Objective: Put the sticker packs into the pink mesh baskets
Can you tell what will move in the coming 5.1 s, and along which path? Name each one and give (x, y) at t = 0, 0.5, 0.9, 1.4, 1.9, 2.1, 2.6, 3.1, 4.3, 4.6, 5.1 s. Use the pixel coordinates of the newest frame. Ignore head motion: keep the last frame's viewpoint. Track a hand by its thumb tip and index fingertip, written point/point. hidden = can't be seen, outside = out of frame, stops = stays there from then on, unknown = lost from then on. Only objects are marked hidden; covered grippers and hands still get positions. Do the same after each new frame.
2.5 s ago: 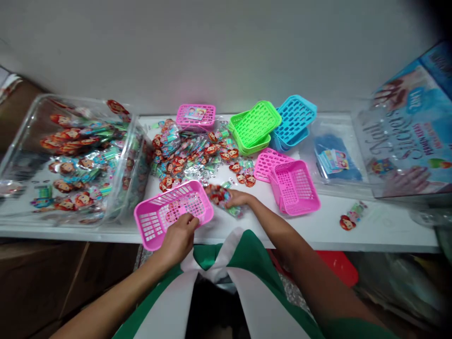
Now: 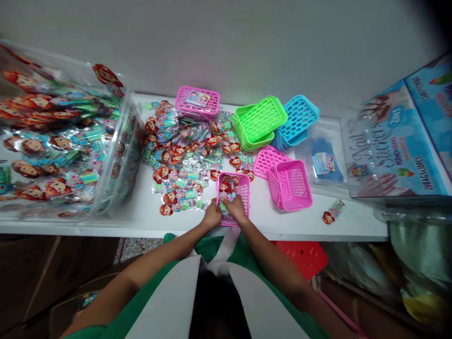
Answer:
mermaid sticker pack: (179, 207) (179, 207) (179, 207) (179, 207) (179, 207) (179, 207) (158, 214) (165, 214) (153, 210) (156, 206) (157, 208)
left hand: (219, 209)/(220, 200) (220, 210)/(221, 201) (222, 211)/(222, 200) (229, 211)/(228, 198) (197, 217)/(196, 217) (179, 217)/(177, 218) (154, 213)/(158, 212) (159, 215)/(160, 213) (145, 213)/(147, 210) (149, 210)/(151, 206) (149, 210)/(147, 201)
right hand: (221, 199)/(230, 194) (232, 202)/(240, 193) (230, 196)/(237, 193) (230, 195)/(243, 191) (198, 197)/(199, 190) (190, 197)/(189, 189) (170, 209)/(174, 207) (185, 200)/(185, 190) (177, 181)/(178, 171) (180, 171)/(183, 169) (181, 194)/(186, 191)

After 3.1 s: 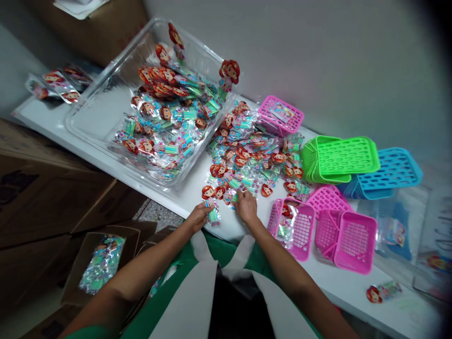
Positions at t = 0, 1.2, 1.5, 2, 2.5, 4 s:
mermaid sticker pack: (211, 204) (205, 197) (210, 195) (211, 196) (213, 198) (207, 200)
left hand: (217, 206)/(216, 204) (211, 200)/(209, 197) (216, 199)/(215, 195) (218, 200)/(214, 190) (219, 202)/(220, 198) (209, 201)/(213, 198)
right hand: (236, 201)/(238, 191) (236, 181)/(241, 171) (246, 173)/(247, 172) (237, 195)/(241, 193) (252, 193)/(250, 192) (242, 186)/(241, 181)

